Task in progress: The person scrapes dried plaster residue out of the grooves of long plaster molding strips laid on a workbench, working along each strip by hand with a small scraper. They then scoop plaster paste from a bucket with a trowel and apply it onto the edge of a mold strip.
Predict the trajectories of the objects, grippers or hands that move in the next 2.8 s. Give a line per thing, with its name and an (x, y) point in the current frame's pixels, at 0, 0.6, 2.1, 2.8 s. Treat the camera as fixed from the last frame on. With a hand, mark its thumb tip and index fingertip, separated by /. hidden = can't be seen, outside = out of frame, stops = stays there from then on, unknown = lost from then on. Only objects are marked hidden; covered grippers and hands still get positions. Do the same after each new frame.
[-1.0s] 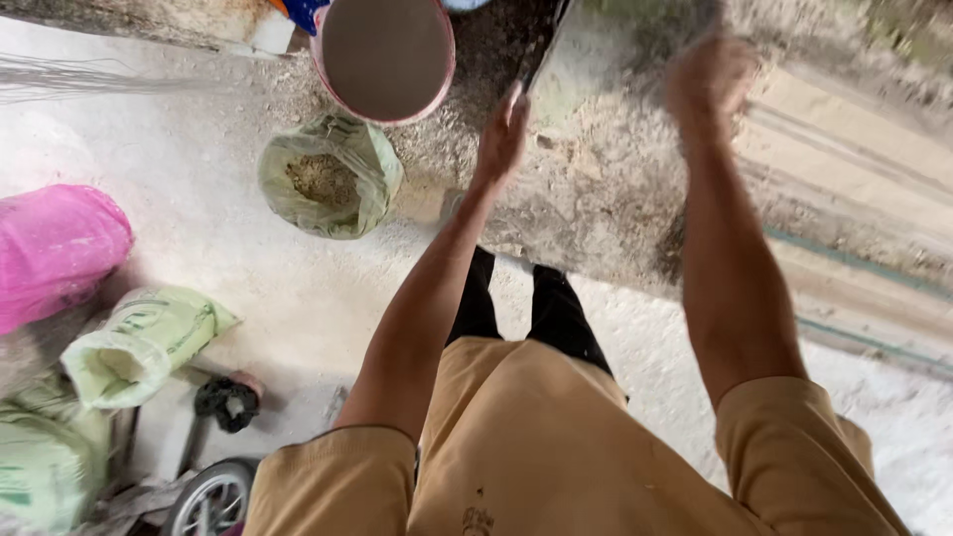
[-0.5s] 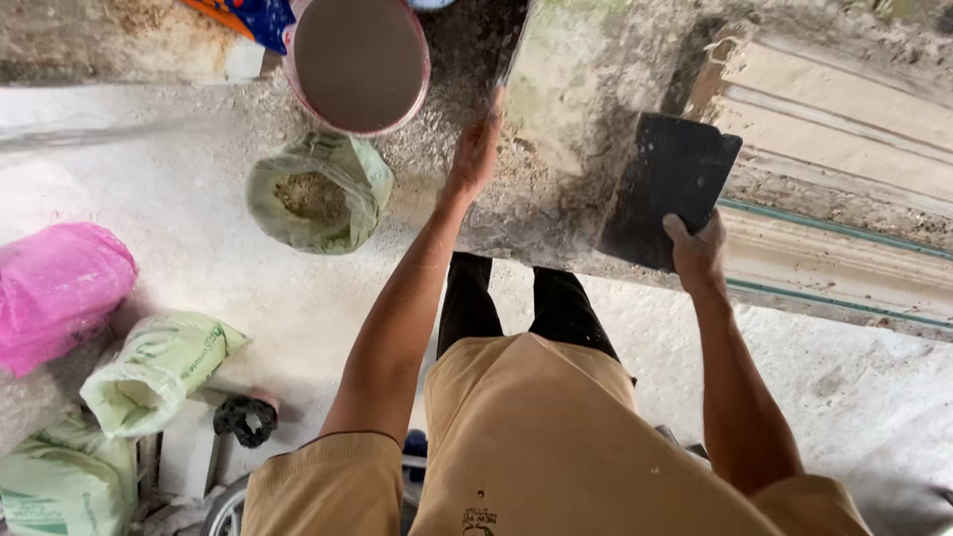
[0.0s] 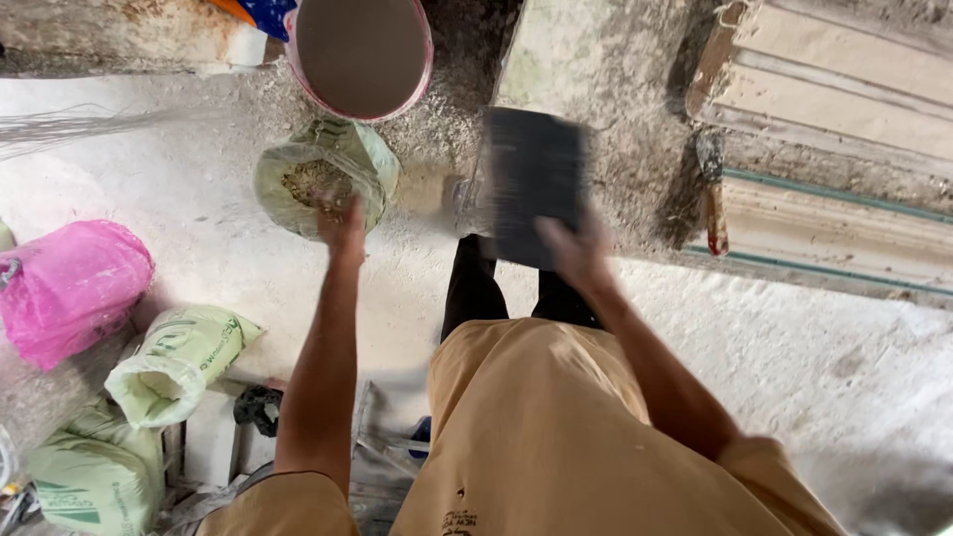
black rectangular scraper plate: (535, 186) (441, 148) (569, 103) (539, 170)
left hand: (351, 170)/(337, 165) (356, 144)/(376, 152) (479, 180)/(484, 204) (396, 154)/(386, 171)
right hand: (542, 217)/(550, 197) (485, 200)/(464, 156) (585, 126)/(605, 111) (557, 207)/(560, 182)

